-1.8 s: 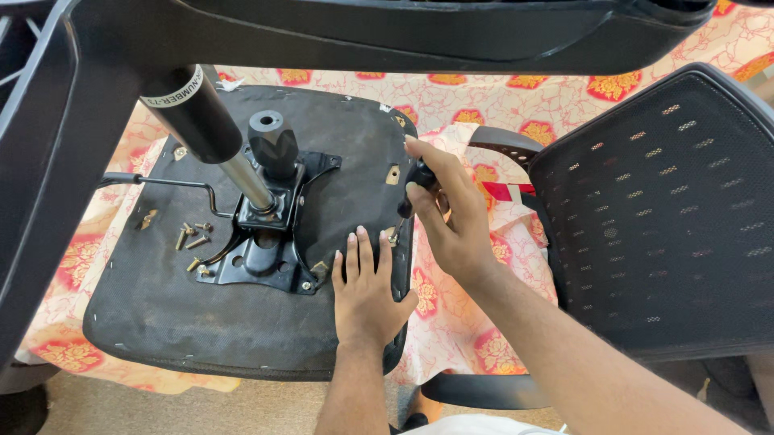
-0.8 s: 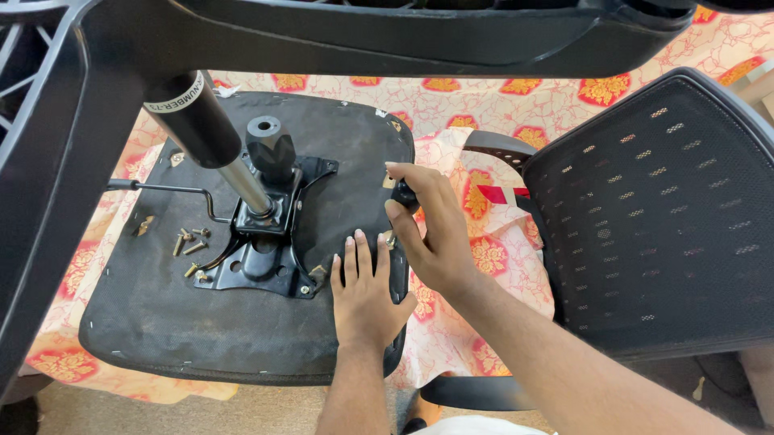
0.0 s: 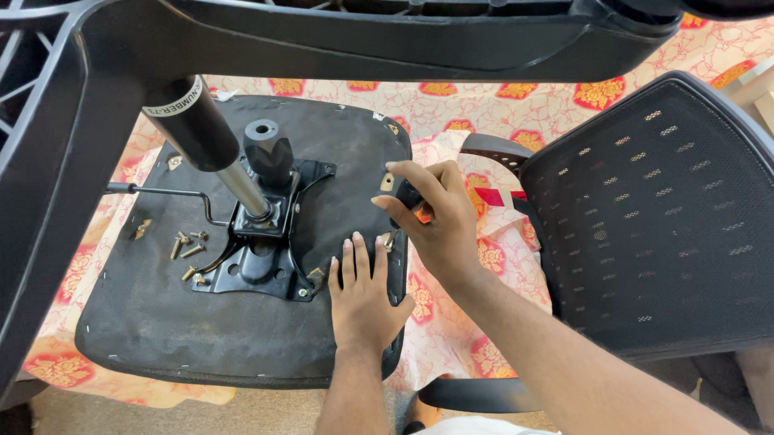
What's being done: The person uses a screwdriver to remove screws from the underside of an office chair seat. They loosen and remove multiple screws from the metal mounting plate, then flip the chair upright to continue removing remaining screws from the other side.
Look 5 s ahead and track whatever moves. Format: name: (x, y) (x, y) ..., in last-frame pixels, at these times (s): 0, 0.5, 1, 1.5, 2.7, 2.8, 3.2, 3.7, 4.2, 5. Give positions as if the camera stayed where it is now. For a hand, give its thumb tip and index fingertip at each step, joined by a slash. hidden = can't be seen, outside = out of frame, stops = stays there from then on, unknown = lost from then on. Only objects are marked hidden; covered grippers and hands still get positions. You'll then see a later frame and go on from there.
right hand: (378, 200)/(394, 162) (377, 203)/(387, 172) (378, 198)/(398, 166) (388, 209)/(400, 162) (401, 205)/(396, 178) (405, 209)/(398, 175) (397, 202)/(394, 175) (396, 208)/(402, 179) (389, 197)/(409, 176) (390, 209)/(411, 158)

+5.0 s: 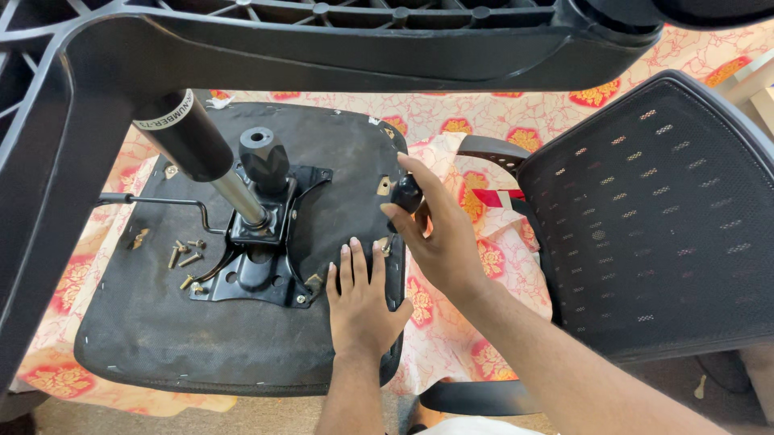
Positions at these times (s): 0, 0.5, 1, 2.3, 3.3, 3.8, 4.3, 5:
right hand: (385, 213)/(404, 162) (398, 211)/(413, 161) (394, 220)/(399, 163) (377, 220)/(384, 179) (376, 214)/(388, 176) (384, 208)/(392, 179) (383, 212)/(398, 178) (386, 215)/(408, 171)

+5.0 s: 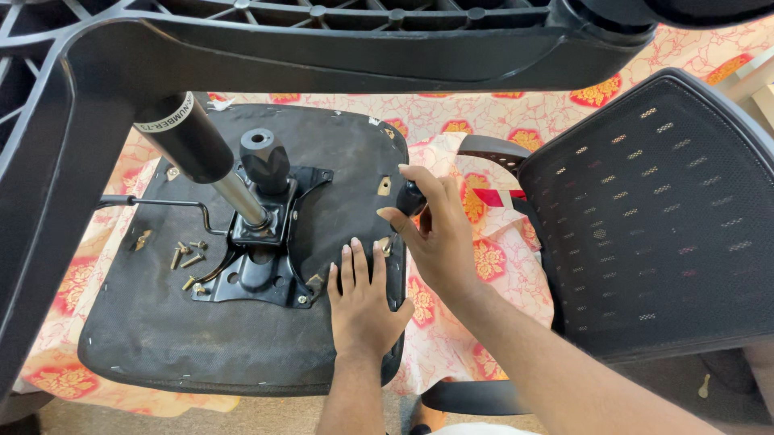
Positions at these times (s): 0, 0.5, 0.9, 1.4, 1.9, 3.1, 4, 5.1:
right hand: (385, 215)/(405, 172) (383, 205)/(397, 170) (394, 209)/(403, 164) (399, 208)/(402, 164) (396, 210)/(399, 168) (377, 217)/(394, 189) (380, 211)/(387, 161) (402, 206)/(404, 158)

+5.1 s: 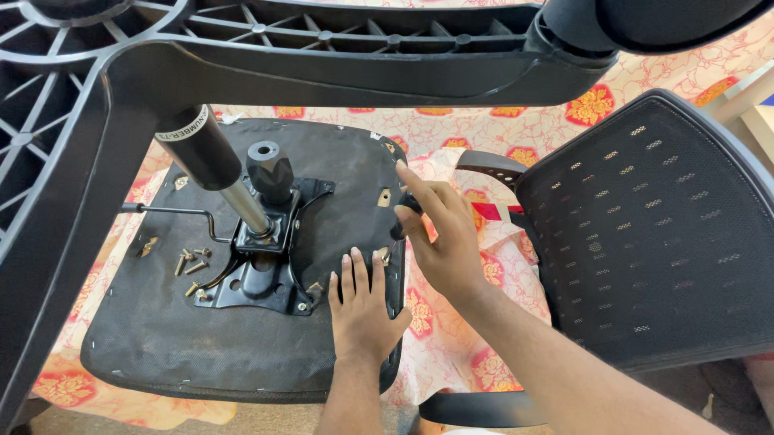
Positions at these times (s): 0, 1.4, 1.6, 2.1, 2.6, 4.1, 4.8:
right hand: (399, 215)/(402, 170) (381, 209)/(390, 170) (398, 210)/(402, 168) (393, 213)/(393, 172) (401, 203)/(407, 163) (390, 214)/(398, 176) (409, 203)/(410, 160)

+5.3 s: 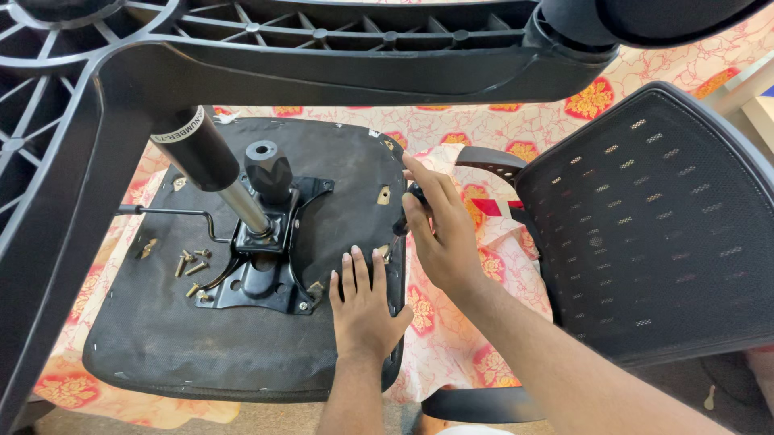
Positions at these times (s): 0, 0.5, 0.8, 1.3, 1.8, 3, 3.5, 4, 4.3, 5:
black-handled screwdriver: (412, 199) (403, 208) (405, 213) (406, 212) (402, 210) (403, 217) (404, 210) (406, 209) (410, 212) (402, 208)
right hand: (407, 200)/(405, 158) (383, 215)/(389, 177) (391, 220)/(396, 183) (394, 219)/(403, 180) (391, 214)/(392, 177) (380, 223)/(390, 187) (386, 217)/(399, 170) (399, 216)/(405, 176) (388, 216)/(403, 183) (393, 216)/(396, 174)

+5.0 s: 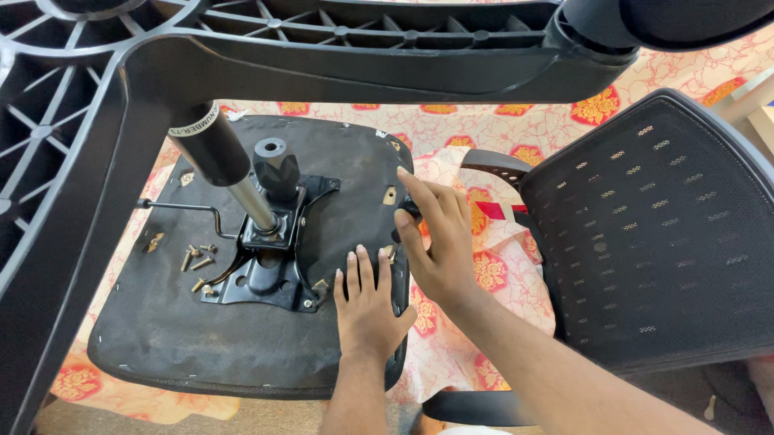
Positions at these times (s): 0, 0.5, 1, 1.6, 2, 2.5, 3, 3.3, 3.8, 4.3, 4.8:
right hand: (399, 216)/(403, 174) (393, 214)/(401, 177) (394, 215)/(406, 185) (407, 211)/(413, 170) (394, 222)/(410, 184) (396, 226)/(409, 194) (396, 224)/(408, 195) (412, 225)/(421, 183) (415, 210)/(432, 161) (409, 220)/(410, 179) (403, 212)/(406, 175)

